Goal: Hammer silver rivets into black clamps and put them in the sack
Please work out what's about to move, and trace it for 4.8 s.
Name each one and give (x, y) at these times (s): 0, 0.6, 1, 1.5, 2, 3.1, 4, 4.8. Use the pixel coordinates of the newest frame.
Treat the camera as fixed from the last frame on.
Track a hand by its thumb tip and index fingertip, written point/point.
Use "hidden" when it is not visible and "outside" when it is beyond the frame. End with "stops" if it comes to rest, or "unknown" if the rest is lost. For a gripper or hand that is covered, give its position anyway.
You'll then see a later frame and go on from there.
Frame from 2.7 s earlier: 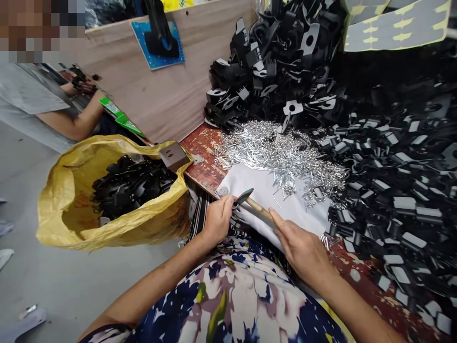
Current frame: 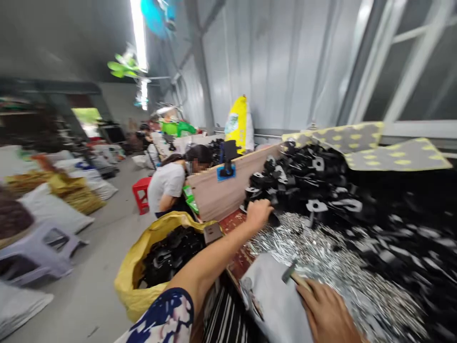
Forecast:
hammer with wooden handle and green head: (307, 291) (327, 313) (340, 326) stops
black clamp with grey pad: (271, 217) (258, 204) (291, 298) (298, 337) outside (258, 292) (306, 320) (297, 314)
small black clamp jaw: hidden hidden hidden hidden hidden outside (309, 320) (292, 322)
left hand: (275, 210)/(273, 207) (257, 201)/(259, 207) (289, 300)/(286, 300) (294, 328)/(287, 314) outside (253, 288)/(255, 287) (309, 327)/(309, 333) (295, 325)/(292, 333)
right hand: (314, 305)/(299, 292) (313, 300)/(300, 288) (289, 325)/(287, 304) outside outside outside (322, 319)/(310, 307) outside/(319, 332)

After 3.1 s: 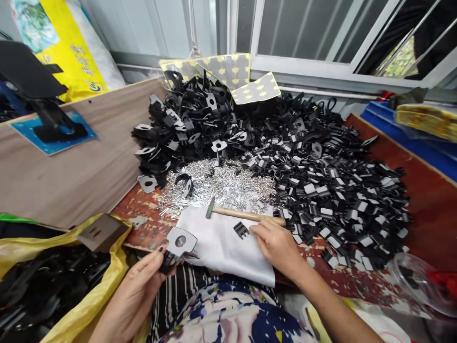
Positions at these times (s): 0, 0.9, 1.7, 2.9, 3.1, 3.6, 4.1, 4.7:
black clamp with grey pad: (177, 249) (220, 236) (214, 236) (205, 247) (207, 247) (208, 223) (206, 212) (191, 230)
small black clamp jaw: (241, 230) (222, 233) (212, 244) (200, 253) (201, 254) (209, 233) hidden hidden
silver rivet: hidden hidden hidden hidden hidden (241, 202) (221, 221) hidden
left hand: (169, 251)/(175, 246) (220, 241)/(223, 243) (213, 246)/(214, 251) (203, 252)/(200, 263) (203, 253)/(201, 263) (216, 234)/(213, 240) (217, 229)/(214, 236) (196, 237)/(187, 250)
right hand: (257, 233)/(248, 231) (230, 226)/(221, 226) (240, 236)/(230, 234) (256, 193)/(251, 193) (246, 198)/(243, 204) (244, 204)/(244, 204) (224, 220)/(223, 222) (224, 210)/(222, 218)

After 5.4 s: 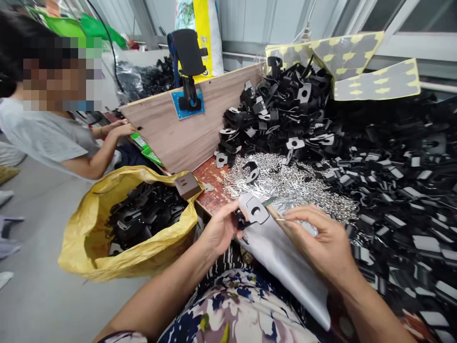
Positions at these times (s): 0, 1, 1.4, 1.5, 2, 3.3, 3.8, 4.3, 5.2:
hammer with wooden handle and green head: (289, 232) (289, 232) (289, 232) (289, 232) (302, 243) (312, 247) stops
black clamp with grey pad: (250, 212) (249, 220) (245, 239) (236, 238) (245, 237) hidden hidden hidden hidden
black clamp with grey pad: (251, 171) (251, 171) (251, 171) (251, 171) (251, 171) (251, 171) (246, 240) (259, 249) (254, 251)
left hand: (240, 201)/(243, 212) (253, 215)/(245, 225) (256, 255)/(246, 231) (241, 243)/(242, 233) (245, 232)/(250, 239) unknown

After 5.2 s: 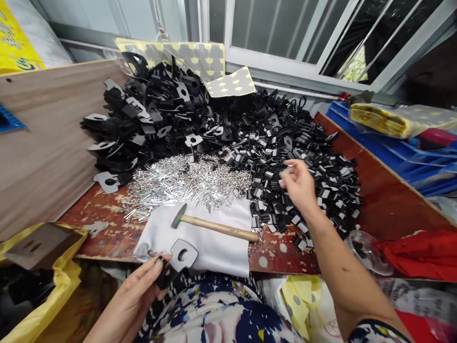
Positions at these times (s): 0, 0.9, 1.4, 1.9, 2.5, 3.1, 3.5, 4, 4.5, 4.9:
hammer with wooden handle and green head: (212, 226) (212, 226) (212, 226) (212, 226) (212, 226) (212, 226) (212, 226) (212, 226) (212, 226) (198, 228)
black clamp with grey pad: (177, 262) (210, 230) (192, 231) (205, 232) (200, 225) (186, 231) (181, 227) (174, 237) (178, 235) (143, 262)
small black clamp jaw: (285, 172) (208, 233) (186, 239) (199, 238) hidden hidden hidden hidden hidden hidden
left hand: (166, 262)/(172, 256) (207, 233)/(212, 236) (191, 243)/(191, 245) (201, 239)/(199, 244) (199, 231)/(191, 245) (173, 236)/(168, 249) (159, 225)/(167, 236) (160, 228)/(167, 236) (156, 234)/(166, 240) (134, 267)/(141, 260)
right hand: (279, 175)/(279, 167) (215, 230)/(200, 223) (224, 209)/(220, 210) (225, 206)/(226, 208) (216, 224)/(212, 218) (233, 206)/(229, 209) (216, 214)/(202, 215) (175, 234)/(165, 239) (172, 246)/(170, 257) (200, 243)/(202, 237)

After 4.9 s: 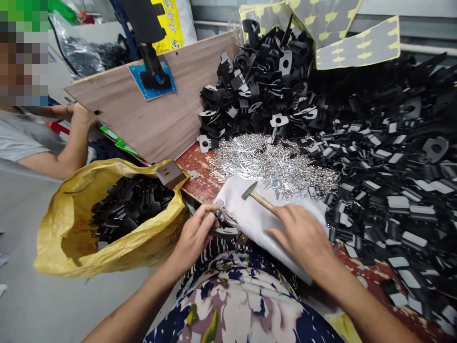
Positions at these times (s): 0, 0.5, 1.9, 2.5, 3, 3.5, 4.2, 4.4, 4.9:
hammer with wooden handle and green head: (275, 211) (280, 219) (291, 209) stops
black clamp with grey pad: (219, 214) (229, 213) hidden hidden hidden hidden hidden hidden hidden
black clamp with grey pad: (204, 143) (204, 143) (204, 143) (237, 182) (235, 202) (234, 203) (276, 222) (267, 222) (261, 213)
small black clamp jaw: hidden hidden hidden hidden hidden (398, 291) (288, 228) (277, 225) (267, 219)
left hand: (221, 216)/(222, 213) (227, 206)/(231, 216) (203, 151)/(202, 154) (251, 192)/(245, 189) (242, 209)/(232, 200) (245, 211)/(238, 217) (294, 228)/(289, 232) (283, 226)/(278, 230) (272, 224)/(265, 226)
right hand: (270, 225)/(272, 220) (291, 237)/(279, 215) (239, 249)/(224, 224) (243, 246)/(235, 231) (402, 280)/(387, 274) (408, 295)/(394, 283) (292, 228)/(281, 216) (286, 232)/(275, 216) (310, 199)/(308, 203)

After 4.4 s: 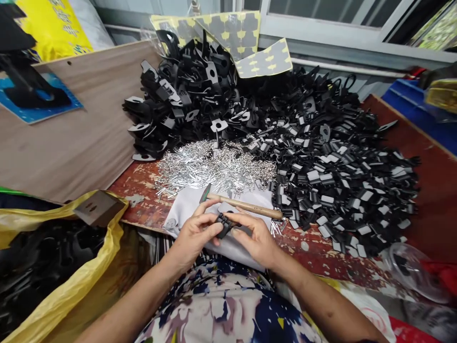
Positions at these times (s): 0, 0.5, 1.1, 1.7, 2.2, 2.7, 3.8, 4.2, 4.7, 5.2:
hammer with wooden handle and green head: (241, 204) (241, 204) (241, 204) (241, 204) (241, 204) (241, 204) (231, 216) (226, 225) (232, 208) (229, 205)
black clamp with grey pad: (224, 224) (218, 217) (237, 227) (212, 216) (199, 211) (195, 212) (189, 229) (188, 227) (146, 239) hidden
left hand: (227, 225)/(226, 231) (219, 227)/(216, 231) (242, 246)/(235, 253) (202, 218)/(201, 224) (193, 207)/(199, 216) (193, 208)/(193, 219) (180, 225)/(191, 234) (179, 225)/(189, 233) (140, 238)/(152, 238) outside
right hand: (233, 230)/(221, 218) (255, 191)/(255, 195) (244, 247)/(247, 249) (255, 187)/(249, 189) (206, 215)/(200, 213) (190, 223)/(185, 226) (251, 230)/(237, 213) (245, 236)/(230, 221) (244, 213)/(234, 199) (240, 213)/(235, 203)

